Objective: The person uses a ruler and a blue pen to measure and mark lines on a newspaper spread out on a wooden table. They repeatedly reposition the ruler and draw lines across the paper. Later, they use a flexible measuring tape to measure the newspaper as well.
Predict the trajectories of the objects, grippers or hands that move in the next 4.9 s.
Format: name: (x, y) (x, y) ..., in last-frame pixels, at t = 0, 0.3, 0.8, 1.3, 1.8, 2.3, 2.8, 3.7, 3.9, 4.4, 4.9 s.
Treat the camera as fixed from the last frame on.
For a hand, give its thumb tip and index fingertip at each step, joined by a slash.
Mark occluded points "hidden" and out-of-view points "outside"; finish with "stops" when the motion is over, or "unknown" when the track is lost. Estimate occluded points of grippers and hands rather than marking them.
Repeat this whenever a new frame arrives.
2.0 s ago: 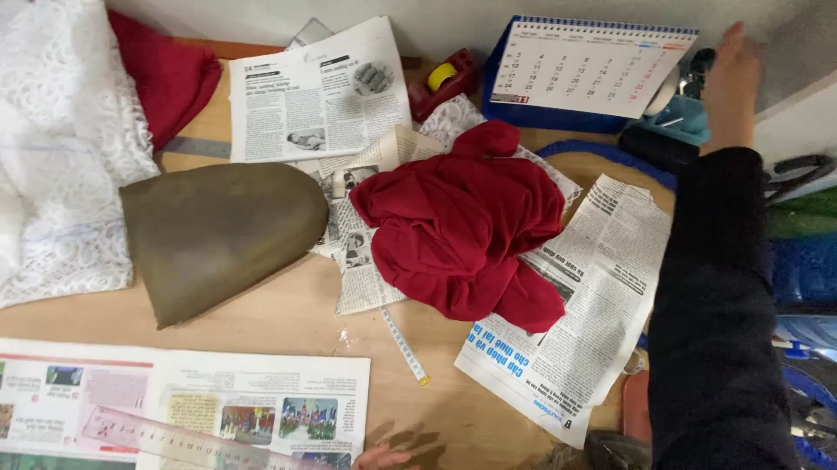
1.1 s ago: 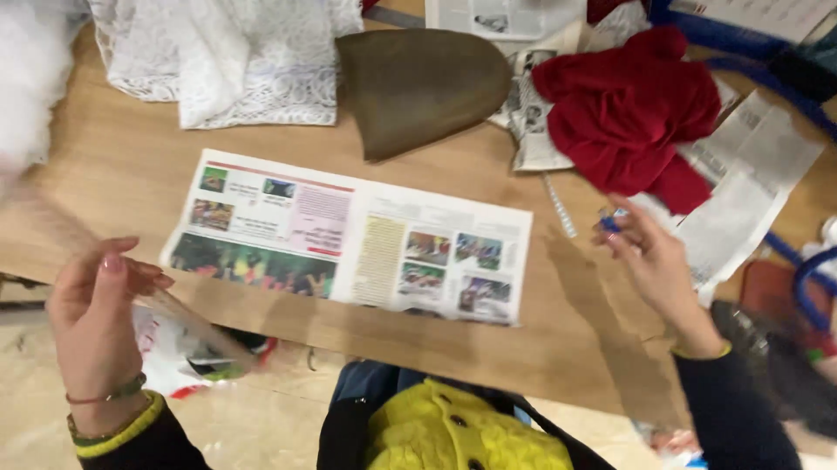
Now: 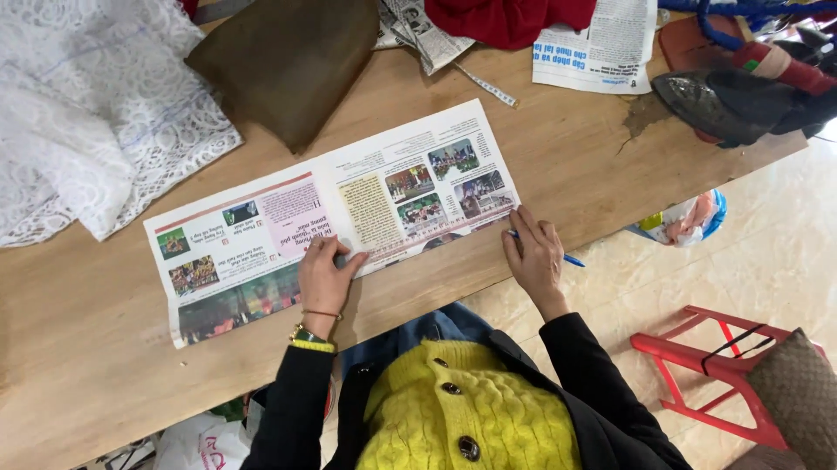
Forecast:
blue pen: (547, 248) (547, 247) (546, 250) (544, 249) (541, 251) (579, 209) (566, 195) (637, 184) (571, 188) (561, 201) (579, 198)
left hand: (365, 257)/(345, 255) (373, 259)/(353, 256) (370, 256)/(353, 253) (369, 254)/(352, 253) (371, 255)/(354, 252) (463, 244)/(471, 225) (503, 237)/(504, 210) stops
right hand: (504, 234)/(512, 212) (509, 232)/(512, 214) (511, 233)/(510, 212) (512, 228)/(509, 213) (513, 230)/(516, 207) (609, 203)/(574, 191) (559, 186)/(555, 195) (635, 169)/(630, 176) (574, 180)/(545, 184) (533, 191)/(541, 199) (553, 190)/(557, 194)

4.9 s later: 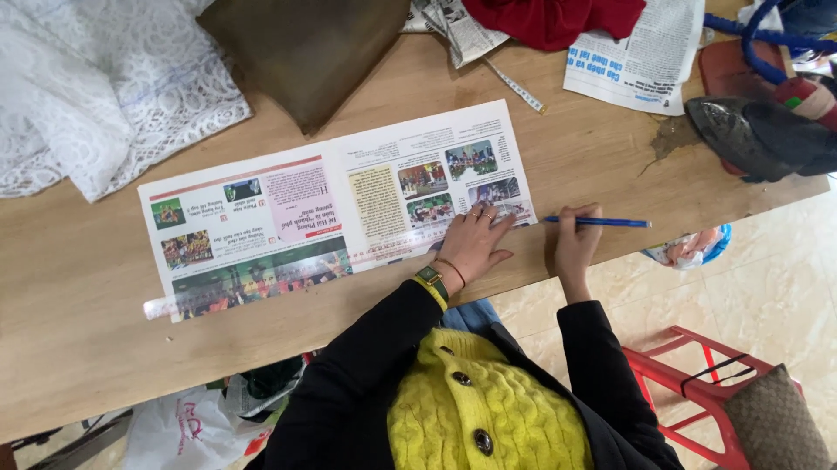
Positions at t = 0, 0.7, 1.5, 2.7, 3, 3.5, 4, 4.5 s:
long clear ruler with red markings: (341, 260) (343, 258) (342, 257) (355, 262) (345, 256) (314, 208) (296, 188) (309, 174)
blue pen: (595, 221) (489, 241) (498, 239) (451, 227) (414, 176) (372, 169) (360, 165) (368, 165)
left hand: (511, 256)/(514, 219) (427, 278)/(418, 245) (425, 272)/(424, 242) (347, 261)/(323, 227) (347, 264)/(315, 227) (357, 275)/(298, 235) (302, 244)/(239, 222) (304, 237)/(253, 208)
right hand: (568, 209)/(573, 214) (462, 230)/(470, 235) (479, 225)/(481, 234) (434, 239)/(435, 218) (394, 189)/(403, 171) (354, 194)/(360, 167) (336, 188)/(350, 162) (345, 175)/(354, 157)

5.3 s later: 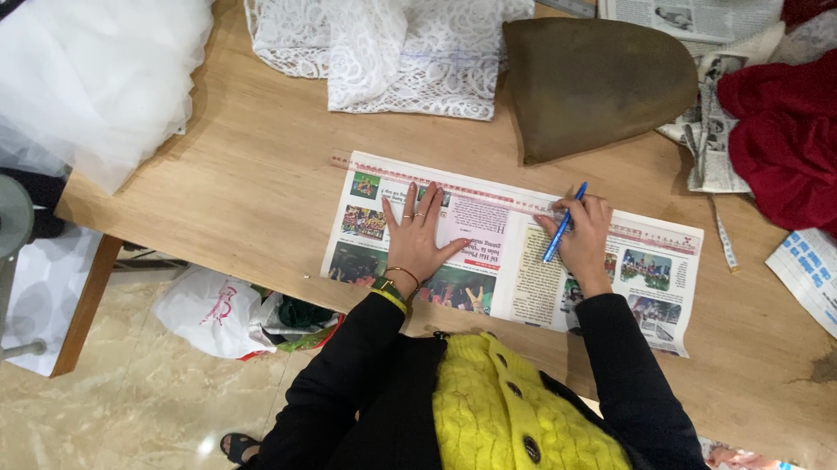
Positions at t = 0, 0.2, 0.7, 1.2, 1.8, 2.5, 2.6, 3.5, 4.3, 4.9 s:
long clear ruler with red markings: (513, 201) (513, 204) (504, 204) (512, 203) (523, 202) (506, 205) (505, 204) (681, 199) (651, 394) (651, 382)
blue pen: (565, 222) (595, 234) (759, 300) (735, 285) (713, 302) (641, 260) (661, 249) outside outside outside
left hand: (471, 241)/(441, 191) (472, 234)/(445, 191) (619, 269)/(635, 248) (663, 281)/(674, 259) (625, 276)/(634, 251) (586, 257)/(594, 235) (582, 256)/(592, 234) (730, 171)/(715, 175) (684, 316)/(687, 273) (678, 318)/(689, 267)
right hand: (534, 219)/(554, 207) (585, 215)/(584, 201) (728, 275)/(730, 274) (707, 264)/(709, 269) (679, 281)/(685, 278) (621, 245)/(623, 250) (625, 244)/(630, 249) (686, 448)/(665, 432) (637, 454)/outside (641, 448)/outside

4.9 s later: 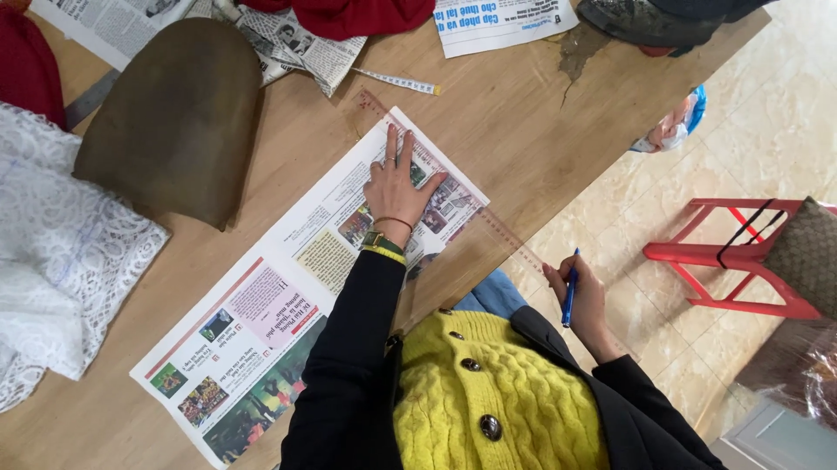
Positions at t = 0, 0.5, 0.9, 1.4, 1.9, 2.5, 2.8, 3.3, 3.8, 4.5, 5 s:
long clear ruler with red markings: (490, 228) (480, 224) (486, 224) (493, 221) (488, 224) (467, 267) (427, 281) (424, 285) (423, 289) (426, 289) (431, 291)
blue pen: (570, 289) (568, 280) (576, 206) (437, 112) (508, 191) (541, 309) (502, 331) (499, 329) (491, 325) (405, 230) (455, 260)
left hand: (445, 175)/(408, 135) (453, 174)/(402, 130) (452, 175)/(401, 133) (451, 176)/(400, 135) (451, 176)/(402, 133) (417, 199)/(371, 163) (386, 238)/(335, 196) stops
right hand: (543, 268)/(561, 278) (542, 266)/(561, 270) (550, 183)/(538, 185) (409, 109)/(406, 104) (480, 194)/(487, 194) (514, 291)/(532, 301) (474, 319)/(490, 327) (472, 316)/(488, 325) (466, 322)/(482, 322) (368, 234)/(376, 236) (450, 275)/(454, 253)

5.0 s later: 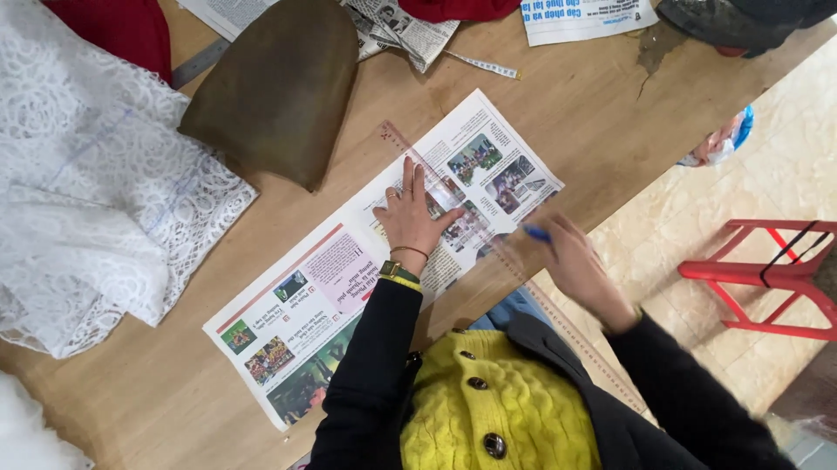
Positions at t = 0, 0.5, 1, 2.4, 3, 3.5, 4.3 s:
long clear ruler with red markings: (507, 265) (594, 238) (601, 219) (605, 210) (604, 211) (604, 211) (612, 209)
blue pen: (538, 234) (651, 253) (658, 217) (659, 205) (665, 210) (665, 210) (653, 180)
left hand: (466, 209)/(420, 168) (504, 230)/(469, 192) (500, 218)/(464, 187) (498, 217)/(469, 189) stops
right hand: (534, 247)/(534, 228) (627, 249)/(641, 254) (630, 220)/(649, 223) (632, 206)/(649, 208) (630, 210)/(647, 211) (631, 208)/(647, 210) (634, 181)/(638, 178)

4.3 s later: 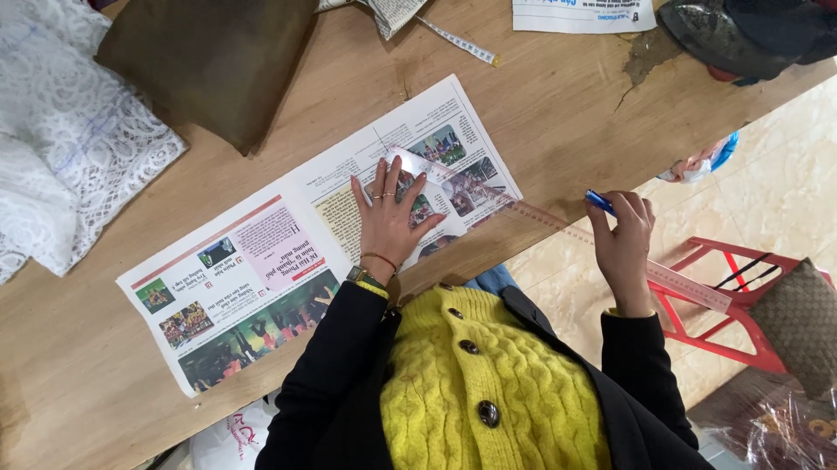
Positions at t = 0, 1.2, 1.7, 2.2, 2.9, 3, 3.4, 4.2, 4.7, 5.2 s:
long clear ruler with red markings: (560, 228) (561, 230) (559, 227) (558, 227) (556, 230) (556, 229) (512, 273) (472, 291) (469, 291) (461, 290)
blue pen: (607, 205) (429, 141) (584, 194) (435, 120) (539, 145) (559, 173) (558, 283) (498, 299) (496, 296) (500, 203)
left hand: (446, 215)/(426, 175) (474, 243)/(462, 188) (474, 242)/(465, 185) (473, 242)/(457, 190) (475, 241)/(461, 181) (476, 243)/(460, 183) (440, 223)/(431, 188) (416, 221)/(414, 188) stops
right hand: (589, 203)/(594, 200) (419, 143)/(414, 138) (573, 195)/(574, 191) (412, 120)/(420, 122) (531, 138)/(520, 135) (561, 184)/(563, 173) (540, 287)/(542, 287) (480, 292)/(482, 304) (481, 298)/(483, 300) (488, 190)/(462, 193)

